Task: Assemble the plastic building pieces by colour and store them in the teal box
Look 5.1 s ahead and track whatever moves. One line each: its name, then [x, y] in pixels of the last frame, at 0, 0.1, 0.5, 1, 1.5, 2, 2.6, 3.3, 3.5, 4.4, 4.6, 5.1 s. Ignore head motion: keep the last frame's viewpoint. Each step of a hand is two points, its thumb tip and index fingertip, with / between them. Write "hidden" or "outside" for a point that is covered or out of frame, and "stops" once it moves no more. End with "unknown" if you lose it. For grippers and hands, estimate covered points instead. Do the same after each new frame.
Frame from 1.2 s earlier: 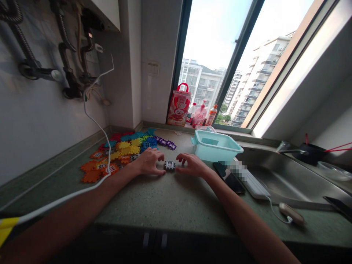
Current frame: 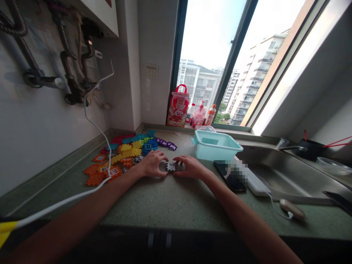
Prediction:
stack of grey building pieces: [171, 166] [171, 166] [171, 167] [171, 168] [170, 165] [172, 165] [211, 128] hidden hidden hidden hidden hidden
left hand: [166, 173]/[168, 163] [167, 173]/[167, 164] [167, 174]/[167, 165] [167, 174]/[169, 164] [167, 174]/[167, 166] [167, 172]/[169, 163] [167, 170]/[167, 161] [165, 170]/[163, 163] [159, 164]/[157, 160] [146, 168]/[148, 161] [151, 167]/[155, 162] [130, 172]/[128, 169]
right hand: [175, 174]/[172, 162] [175, 174]/[174, 164] [175, 174]/[174, 166] [175, 174]/[174, 166] [175, 175]/[172, 160] [171, 173]/[168, 161] [205, 133]/[210, 126] unknown

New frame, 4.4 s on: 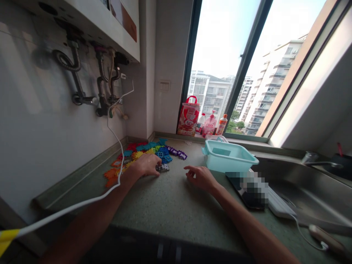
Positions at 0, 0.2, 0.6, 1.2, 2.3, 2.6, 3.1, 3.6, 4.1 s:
bunch of grey building pieces: [163, 168] [169, 170] [167, 171] [167, 171] [167, 171] [167, 171] [179, 175] [171, 176] [171, 176]
small stack of grey pieces: hidden hidden hidden [178, 168] [178, 168] [178, 168] [189, 173] [190, 171] [188, 174]
left hand: [158, 175]/[160, 168] [163, 175]/[167, 170] [143, 178]/[142, 175] [165, 207]/[164, 192] unknown

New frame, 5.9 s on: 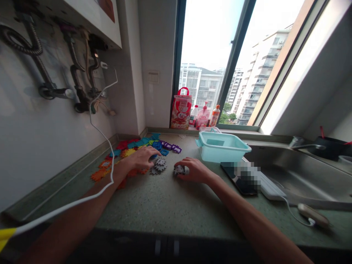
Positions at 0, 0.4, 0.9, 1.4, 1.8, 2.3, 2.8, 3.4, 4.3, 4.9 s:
bunch of grey building pieces: [159, 165] [160, 166] [169, 169] [175, 172] [176, 170] [176, 170] [179, 171] [179, 164] [176, 171] [212, 130]
small stack of grey pieces: [180, 169] [188, 165] [188, 164] [184, 163] hidden hidden hidden hidden hidden hidden
bunch of yellow building pieces: [128, 153] [128, 153] [128, 153] [128, 153] [128, 153] [128, 153] [128, 153] [128, 153] [128, 153] [140, 166]
left hand: [153, 163]/[161, 157] [157, 175]/[164, 163] [167, 178]/[173, 166] [173, 184]/[170, 166] [175, 182]/[170, 169] [172, 179]/[171, 170] [164, 180]/[165, 171] [159, 177]/[166, 171] [168, 172]/[169, 159] [140, 155]/[144, 156]
right hand: [179, 176]/[175, 166] [187, 170]/[184, 162] [188, 170]/[184, 162] [184, 169]/[179, 159] [181, 175]/[174, 165] [179, 177]/[174, 166] [179, 178]/[174, 167] [176, 170]/[177, 161] [176, 180]/[172, 168] [206, 134]/[209, 128]

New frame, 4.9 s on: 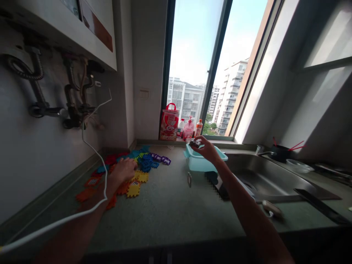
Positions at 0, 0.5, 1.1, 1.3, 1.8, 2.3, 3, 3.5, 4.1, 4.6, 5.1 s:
bunch of grey building pieces: [197, 144] [196, 152] hidden hidden hidden hidden hidden hidden hidden hidden hidden
grey building piece: [189, 179] [189, 179] [189, 179] [206, 217] [174, 166] [171, 173] [170, 181] [165, 183] [196, 147] [196, 152] hidden
grey building piece: hidden hidden hidden hidden [155, 164] [165, 186] [162, 183] hidden hidden hidden hidden
bunch of yellow building pieces: [137, 181] [131, 175] stops
left hand: [131, 170]/[135, 171] [134, 172]/[134, 172] [134, 173]/[135, 172] [136, 170]/[136, 172] [152, 163]/[152, 165] [165, 182]/[161, 178] [164, 190]/[163, 181] [161, 189]/[163, 180] [157, 182]/[153, 174] [158, 184]/[152, 179] [156, 182]/[151, 178]
right hand: [192, 148]/[194, 142] [193, 156]/[195, 153] [205, 172]/[201, 165] [207, 225]/[201, 210] [173, 172]/[171, 162] [174, 170]/[169, 168] [167, 188]/[167, 178] [168, 189]/[165, 181] [195, 152]/[195, 147] [196, 152]/[198, 152] [177, 168]/[174, 165]

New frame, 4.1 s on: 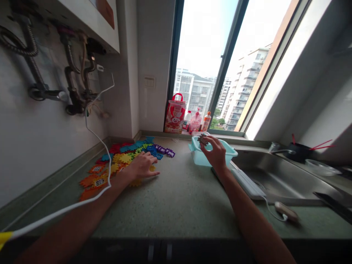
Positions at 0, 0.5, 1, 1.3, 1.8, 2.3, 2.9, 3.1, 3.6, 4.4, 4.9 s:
bunch of blue building pieces: [154, 153] [154, 153] [154, 153] [154, 153] [154, 153] [154, 153] [154, 153] [154, 153] [154, 153] [154, 160] [155, 161]
left hand: [159, 173]/[156, 165] [160, 175]/[155, 170] [158, 173]/[153, 169] [157, 172]/[153, 167] [154, 157]/[150, 158] [156, 164]/[154, 157] [160, 178]/[161, 165] [132, 207]/[139, 181] [122, 185]/[124, 176] [142, 160]/[139, 151] [127, 160]/[126, 150]
right hand: [202, 145]/[202, 140] [202, 145]/[204, 145] [181, 160]/[178, 157] [170, 170]/[169, 160] [172, 169]/[170, 162] [172, 171]/[171, 163] [172, 174]/[170, 165] [170, 177]/[167, 167] [170, 179]/[166, 170] [156, 161]/[157, 155] [158, 157]/[155, 155]

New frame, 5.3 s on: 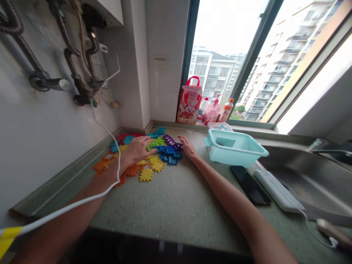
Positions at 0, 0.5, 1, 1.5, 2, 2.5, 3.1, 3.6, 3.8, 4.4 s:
grey building piece: hidden hidden hidden hidden [161, 155] [158, 154] [158, 155] [159, 158] [159, 157] [171, 161]
bunch of blue building pieces: [169, 155] [169, 155] [173, 156] [175, 160] [176, 161] [175, 162] [175, 162] [175, 162] [175, 162] [179, 165]
row of purple building pieces: [173, 142] [178, 144] stops
bunch of yellow building pieces: [150, 166] [133, 151] stops
left hand: [157, 152]/[155, 142] [163, 161]/[162, 146] [167, 164]/[172, 150] [170, 172]/[175, 158] [164, 161]/[167, 148] [158, 157]/[154, 154] [163, 159]/[161, 157] [160, 162]/[163, 158] [160, 163]/[164, 156] [170, 167]/[171, 155]
right hand: [181, 139]/[176, 137] [186, 165]/[184, 155] [190, 161]/[189, 151] [187, 160]/[183, 156] [185, 164]/[181, 160] [186, 163]/[182, 160] [187, 163]/[182, 159] [187, 162]/[183, 159] [187, 162]/[183, 159] [181, 171]/[178, 157]

